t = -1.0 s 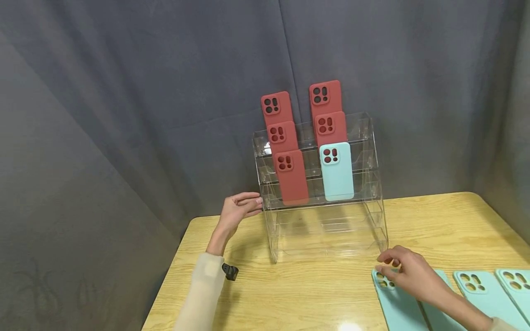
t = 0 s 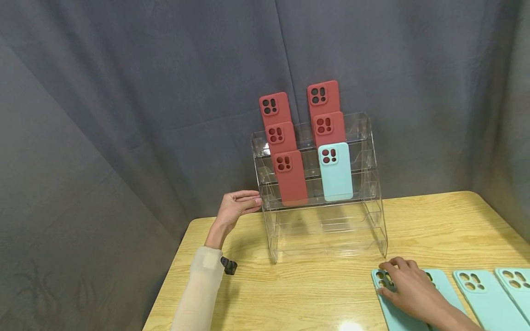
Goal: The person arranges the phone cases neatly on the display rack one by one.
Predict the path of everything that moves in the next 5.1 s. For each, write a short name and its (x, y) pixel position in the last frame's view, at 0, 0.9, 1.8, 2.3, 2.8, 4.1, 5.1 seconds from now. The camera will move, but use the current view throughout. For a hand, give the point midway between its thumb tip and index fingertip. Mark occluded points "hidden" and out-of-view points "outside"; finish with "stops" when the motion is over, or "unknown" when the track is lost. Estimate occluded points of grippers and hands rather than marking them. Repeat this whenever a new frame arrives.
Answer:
light turquoise phone case: (399, 304) (398, 304) (348, 262) (321, 215) (301, 199) (293, 207) (293, 206)
right hand: (371, 273) (366, 276) (325, 227) (302, 192) (285, 182) (279, 189) (348, 234)

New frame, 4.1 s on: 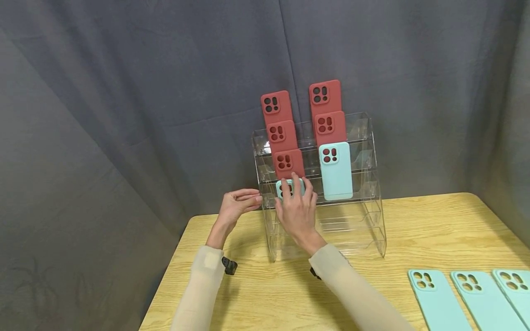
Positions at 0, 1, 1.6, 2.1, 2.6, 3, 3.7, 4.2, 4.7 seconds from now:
light turquoise phone case: (440, 303) (440, 303) (440, 303) (440, 303) (438, 304) (428, 297) (399, 271) (375, 239) (358, 208)
right hand: (280, 187) (348, 234) (383, 265) (397, 274) (399, 274) (392, 262) (368, 236) (353, 210) (341, 186)

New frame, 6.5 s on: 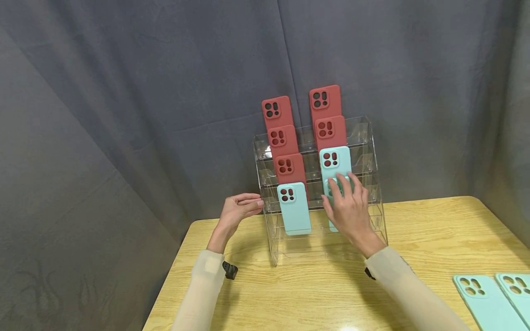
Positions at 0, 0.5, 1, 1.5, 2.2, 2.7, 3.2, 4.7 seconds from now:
light turquoise phone case: (490, 308) (490, 308) (490, 308) (490, 308) (489, 310) (485, 309) (456, 296) (326, 229)
right hand: (324, 187) (335, 191) (381, 222) (429, 255) (445, 280) (440, 280) (415, 253) (312, 205)

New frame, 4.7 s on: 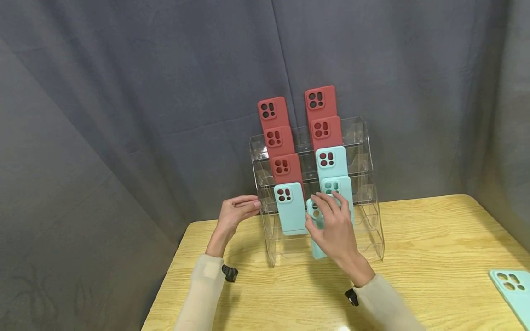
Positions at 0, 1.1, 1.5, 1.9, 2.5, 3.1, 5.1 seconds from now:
light turquoise phone case: (323, 228) (296, 235) stops
right hand: (308, 204) (281, 216) (281, 216) (286, 216) (337, 218) (405, 236) (469, 267)

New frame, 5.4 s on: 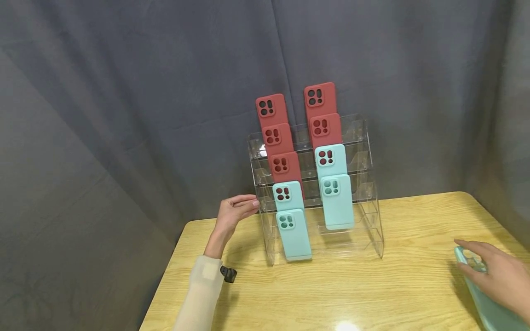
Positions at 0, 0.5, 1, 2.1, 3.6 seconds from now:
light turquoise phone case: (490, 292) (433, 263) (388, 241) (346, 225) (342, 229)
right hand: (447, 247) (402, 225) (368, 210) (327, 206) (329, 208)

